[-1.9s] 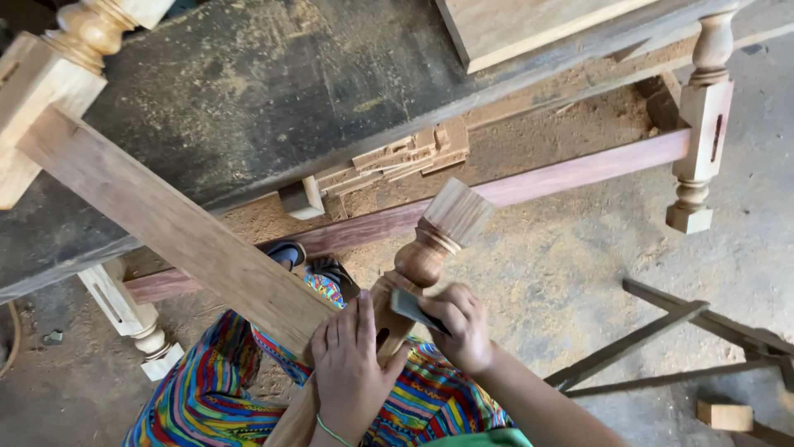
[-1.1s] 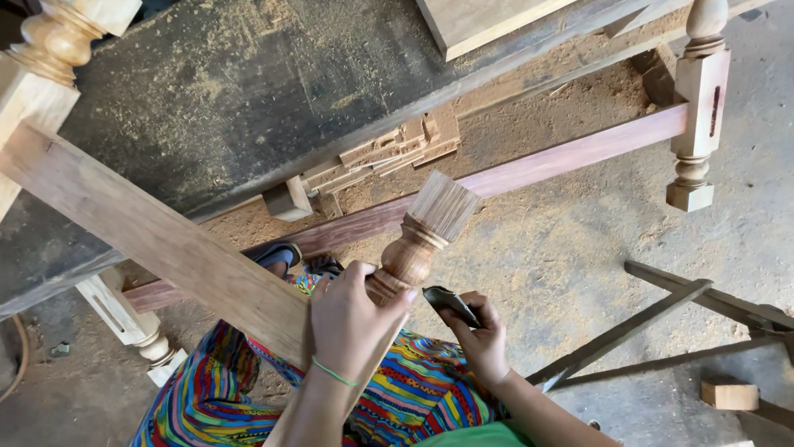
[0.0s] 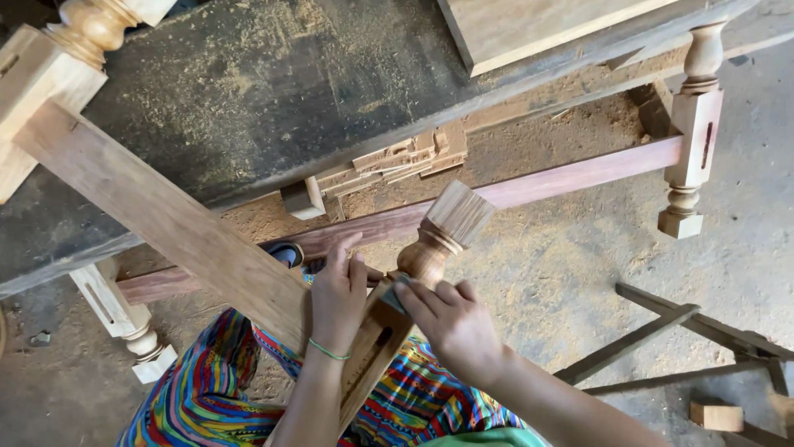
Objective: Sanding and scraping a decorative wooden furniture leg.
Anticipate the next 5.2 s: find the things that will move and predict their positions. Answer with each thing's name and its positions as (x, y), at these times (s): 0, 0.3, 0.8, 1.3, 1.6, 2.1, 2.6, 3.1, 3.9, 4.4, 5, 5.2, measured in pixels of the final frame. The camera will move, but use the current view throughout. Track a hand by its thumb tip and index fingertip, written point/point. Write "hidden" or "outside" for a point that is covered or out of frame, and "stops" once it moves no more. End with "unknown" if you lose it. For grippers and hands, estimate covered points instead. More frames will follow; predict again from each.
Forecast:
wooden frame of two turned legs and a rail: (181, 231) (187, 239) (187, 235) (195, 239) (198, 238) (200, 240) (194, 237) (194, 237) (191, 236) (179, 239) (189, 242) (181, 238)
folded gray sandpaper: (396, 300) (395, 302) (410, 309) (421, 317) (426, 311) (438, 311) (431, 307) (431, 315) (420, 298) (402, 295) (432, 309) (432, 306)
left hand: (357, 264)/(359, 236) (359, 291)/(345, 259) (410, 350)/(365, 298) (405, 349)/(366, 296) stops
right hand: (413, 315)/(399, 281) (419, 326)/(405, 285) (428, 329)/(411, 293) (431, 332)/(422, 303) (429, 322)/(422, 298) (438, 318)/(434, 301) (432, 318)/(426, 297) (429, 319)/(424, 298) (429, 318)/(425, 290) (414, 315)/(405, 298) (434, 320)/(429, 304) (436, 314)/(437, 303)

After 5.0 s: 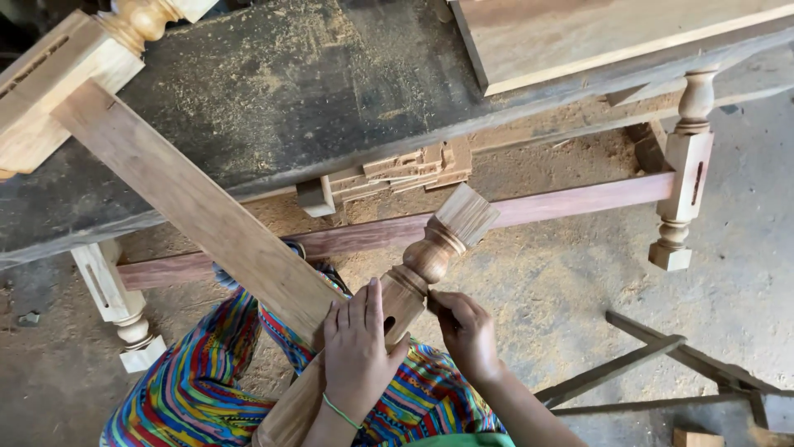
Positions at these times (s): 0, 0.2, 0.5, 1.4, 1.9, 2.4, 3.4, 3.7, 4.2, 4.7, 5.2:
wooden frame of two turned legs and a rail: (208, 221) (201, 217) (198, 220) (199, 219) (195, 216) (202, 214) (189, 212) (191, 217) (203, 213) stops
right hand: (434, 312)/(431, 296) (437, 306)/(439, 295) (422, 317)/(428, 301) (436, 330)/(426, 287) (417, 311)/(404, 288) (424, 313)/(409, 294) (437, 309)/(423, 279) (427, 304)/(416, 285) (417, 302)/(407, 290) (419, 303)/(405, 290) (455, 313)/(444, 288)

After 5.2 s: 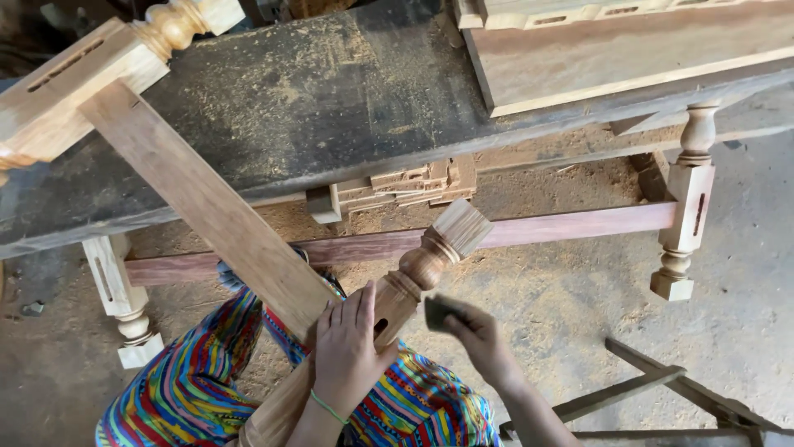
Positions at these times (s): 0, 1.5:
folded gray sandpaper: (442, 315) (422, 272)
right hand: (448, 323)/(439, 298) (429, 282)/(431, 259)

